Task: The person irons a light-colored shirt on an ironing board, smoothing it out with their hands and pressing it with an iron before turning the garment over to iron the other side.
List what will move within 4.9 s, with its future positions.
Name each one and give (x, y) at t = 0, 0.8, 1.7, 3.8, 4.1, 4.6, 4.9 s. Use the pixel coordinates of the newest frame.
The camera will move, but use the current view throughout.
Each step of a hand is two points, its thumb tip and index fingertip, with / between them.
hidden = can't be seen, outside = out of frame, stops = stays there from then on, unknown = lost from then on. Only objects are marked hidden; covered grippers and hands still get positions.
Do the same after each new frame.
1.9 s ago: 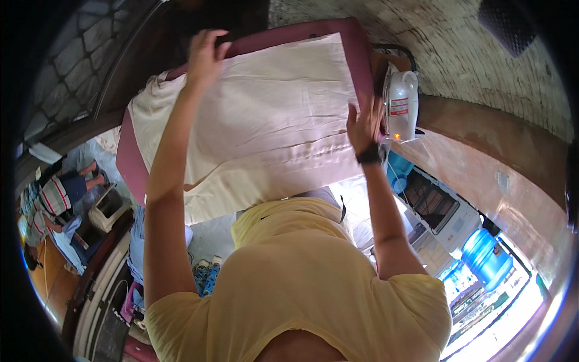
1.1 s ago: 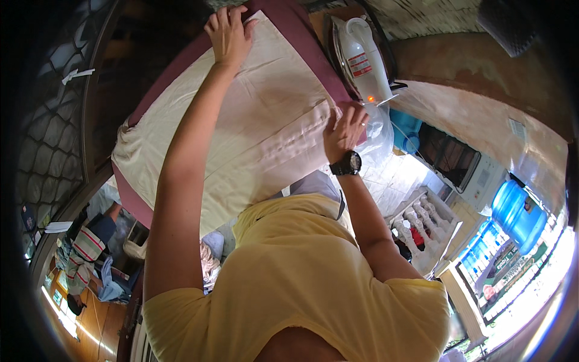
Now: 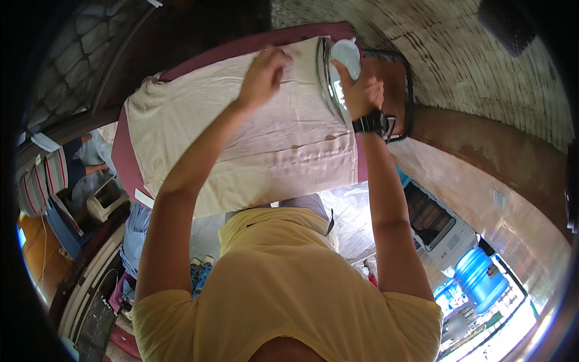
pale pink shirt: (249, 131) (230, 134) (213, 141) (201, 153) (195, 158) (188, 169) (187, 178)
white and light blue iron: (342, 83) (291, 68) (213, 83) (150, 146) (147, 162) (157, 178) (162, 164)
left hand: (286, 68)/(289, 55) (186, 76)/(186, 68) (183, 69)/(186, 67) (134, 145)/(134, 145) (149, 165)/(146, 163) (141, 165)/(143, 164) (146, 162)/(146, 162)
right hand: (332, 66)/(359, 77) (285, 82)/(295, 52) (207, 96)/(214, 65) (149, 160)/(154, 134) (146, 173)/(151, 148) (158, 187)/(161, 163) (161, 171)/(169, 148)

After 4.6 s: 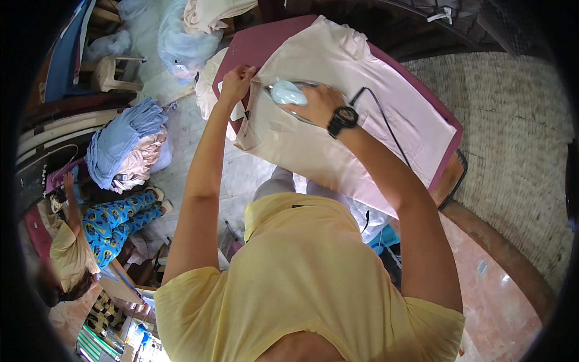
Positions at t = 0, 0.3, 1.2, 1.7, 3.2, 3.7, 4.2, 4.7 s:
pale pink shirt: (330, 122) (325, 128) (332, 114) (321, 117) (354, 118) (358, 121) (382, 128) (382, 128)
white and light blue iron: (299, 100) (316, 96) (309, 66) (279, 60) (432, 122) (414, 147) (385, 139) (408, 160)
left hand: (252, 69)/(250, 70) (262, 72)/(258, 72) (267, 74)/(255, 68) (245, 67)/(245, 58) (276, 61)/(261, 50) (271, 65)/(259, 56) (338, 90)/(344, 78) (338, 93)/(345, 78)
right hand: (287, 107)/(304, 92) (306, 99)/(326, 90) (295, 68)/(319, 63) (264, 64)/(287, 52) (443, 117)/(443, 120) (421, 147)/(420, 148) (383, 142)/(385, 142) (411, 159)/(408, 161)

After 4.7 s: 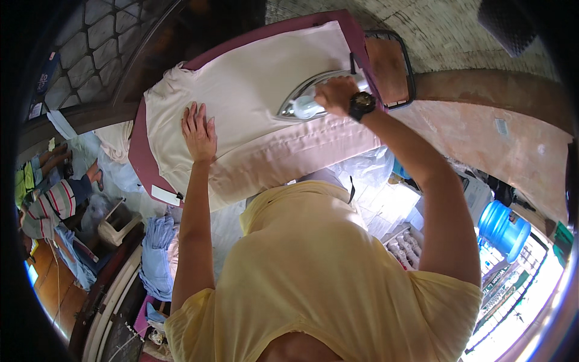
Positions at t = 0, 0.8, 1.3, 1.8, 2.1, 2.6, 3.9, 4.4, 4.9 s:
white and light blue iron: (318, 98) (291, 111) (350, 80) (272, 50) (281, 78) (273, 85) (347, 63) (354, 55) (347, 44)
left hand: (212, 119)/(204, 105) (211, 118)/(205, 104) (209, 117)/(205, 103) (236, 81)/(228, 67) (226, 83)/(212, 71) (207, 93)/(198, 83) (285, 62)/(278, 45) stops
right hand: (318, 96)/(323, 97) (278, 121)/(289, 116) (342, 85)/(353, 72) (253, 39)/(273, 39) (265, 81)/(283, 73) (255, 91)/(272, 80) (338, 54)/(354, 55) (348, 39)/(357, 36) (336, 25)/(357, 29)

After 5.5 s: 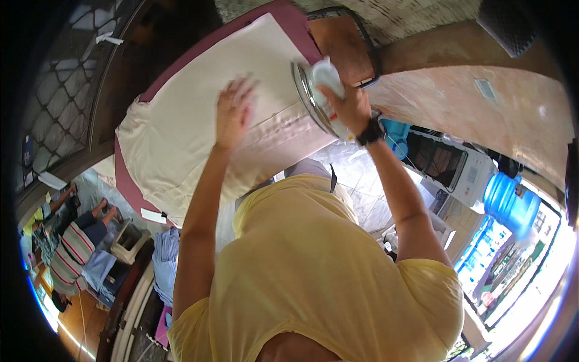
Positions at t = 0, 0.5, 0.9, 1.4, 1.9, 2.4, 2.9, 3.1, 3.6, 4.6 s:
pale pink shirt: (222, 122) (222, 122) (231, 117) (227, 123) (222, 124) (226, 122) (223, 123) (225, 123) (220, 121) (231, 112)
white and light blue iron: (322, 98) (327, 107) (330, 112) (332, 108) (323, 119) (332, 110) (321, 110) (316, 112) (287, 123) (351, 53)
left hand: (251, 105)/(254, 87) (276, 48)/(271, 30) (257, 25)/(248, 20) (248, 23)/(245, 22) (162, 203)/(159, 204) (182, 198)/(177, 200) (172, 190)/(169, 193) (169, 191)/(166, 195) (169, 192)/(166, 194) (321, 134)/(333, 126)
right hand: (317, 90)/(331, 80) (320, 105)/(338, 109) (324, 112)/(340, 119) (325, 101)/(338, 100) (326, 130)/(332, 110) (336, 122)/(342, 100) (332, 126)/(333, 103) (328, 128)/(329, 106) (295, 141)/(300, 119) (339, 37)/(356, 43)

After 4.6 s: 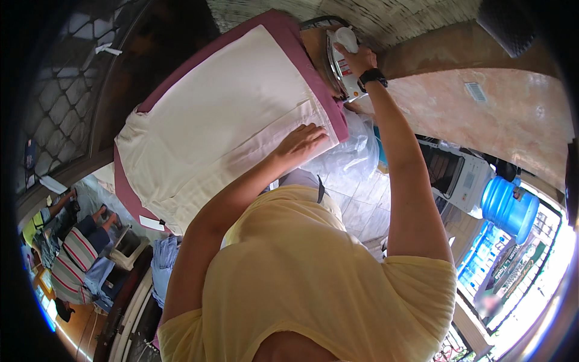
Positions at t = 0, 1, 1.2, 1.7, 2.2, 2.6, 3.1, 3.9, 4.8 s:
pale pink shirt: (226, 122) (206, 138) (208, 139) (188, 180) (176, 270) (210, 348) (225, 360) (231, 143) (233, 141)
white and light blue iron: (344, 62) (346, 66) (346, 66) (346, 66) (346, 66) (346, 66) (346, 66) (346, 66) (314, 108)
left hand: (315, 143)/(326, 135) (324, 155)/(323, 145) (318, 150)/(311, 149) (250, 179)/(248, 175) (203, 252)/(198, 248) (209, 306)/(204, 306) (112, 307)/(108, 302) (153, 156)/(141, 158) (263, 87)/(268, 73)
right hand: (331, 47)/(349, 52) (257, 40)/(258, 29) (254, 30)/(262, 20) (196, 44)/(190, 34) (69, 180)/(47, 159) unknown

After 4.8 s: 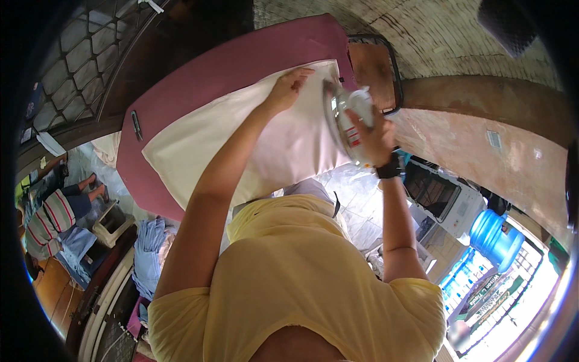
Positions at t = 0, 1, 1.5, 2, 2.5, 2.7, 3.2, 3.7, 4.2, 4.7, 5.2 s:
white and light blue iron: (351, 122) (274, 96) (259, 88) (211, 111) (163, 135) (152, 141) (151, 140) (216, 182) (203, 162) (267, 120) (332, 135)
left hand: (300, 88)/(308, 76) (231, 98)/(222, 94) (208, 102)/(198, 104) (164, 139)/(156, 135) (139, 157)/(134, 159) (140, 169)/(141, 171) (166, 171)/(160, 168) (167, 171)/(163, 160) (164, 159)/(158, 152) (232, 128)/(225, 111) (233, 129)/(225, 111)
right hand: (349, 114)/(362, 107) (269, 107)/(275, 80) (246, 102)/(253, 77) (204, 123)/(206, 101) (155, 149)/(159, 126) (145, 158)/(148, 133) (137, 157)/(144, 130) (205, 205)/(215, 184) (182, 168)/(193, 149) (251, 112)/(275, 107) (326, 124)/(340, 124)

